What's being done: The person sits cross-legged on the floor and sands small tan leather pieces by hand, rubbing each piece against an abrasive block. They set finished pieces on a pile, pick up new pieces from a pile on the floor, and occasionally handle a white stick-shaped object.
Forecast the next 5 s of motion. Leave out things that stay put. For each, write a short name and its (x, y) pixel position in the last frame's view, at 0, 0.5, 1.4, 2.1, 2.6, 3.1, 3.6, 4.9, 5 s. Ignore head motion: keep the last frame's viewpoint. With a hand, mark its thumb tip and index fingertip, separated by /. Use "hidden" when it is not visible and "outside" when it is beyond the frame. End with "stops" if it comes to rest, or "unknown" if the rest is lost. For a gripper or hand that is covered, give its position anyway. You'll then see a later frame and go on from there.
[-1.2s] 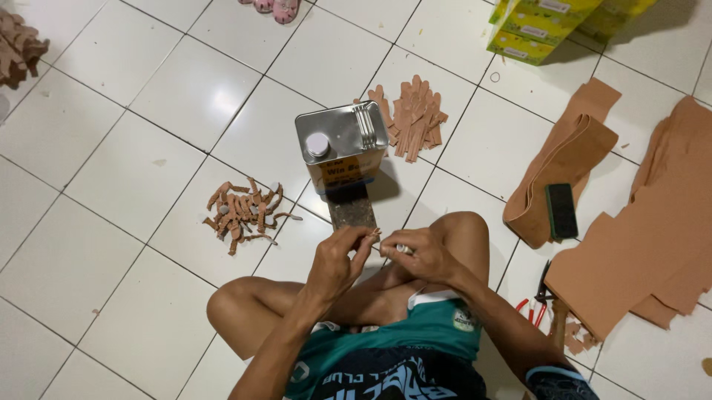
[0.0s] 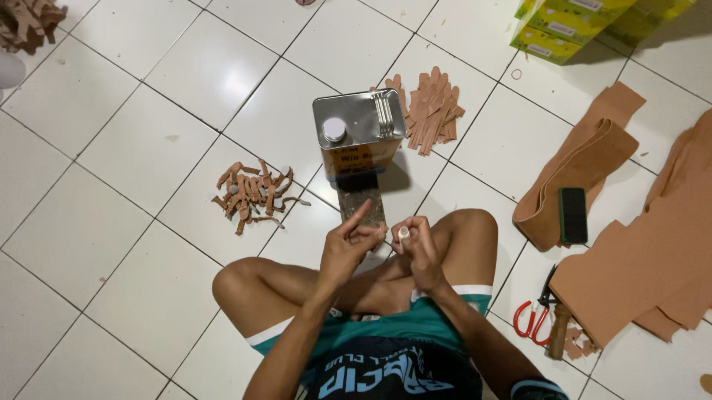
white stick-shaped object: (404, 234) (389, 223) (401, 255) (429, 276) (437, 245) (421, 221) stops
small folded tan leather piece: (379, 230) (372, 234) (355, 217) (245, 197) (264, 216) hidden hidden hidden hidden
left hand: (380, 239)/(366, 206) (383, 241)/(374, 199) (358, 220)/(348, 215) (246, 201)/(235, 185) (278, 221)/(273, 219) (312, 225)/(310, 220) (335, 229)/(331, 225) (366, 216)/(361, 225) (365, 215)/(361, 225)
right hand: (406, 236)/(403, 229) (389, 232)/(390, 215) (384, 259)/(376, 244) (407, 284)/(401, 288) (418, 248)/(422, 239) (415, 188)/(424, 186) (435, 110)/(459, 97) (371, 215)/(376, 223) (371, 214)/(376, 224)

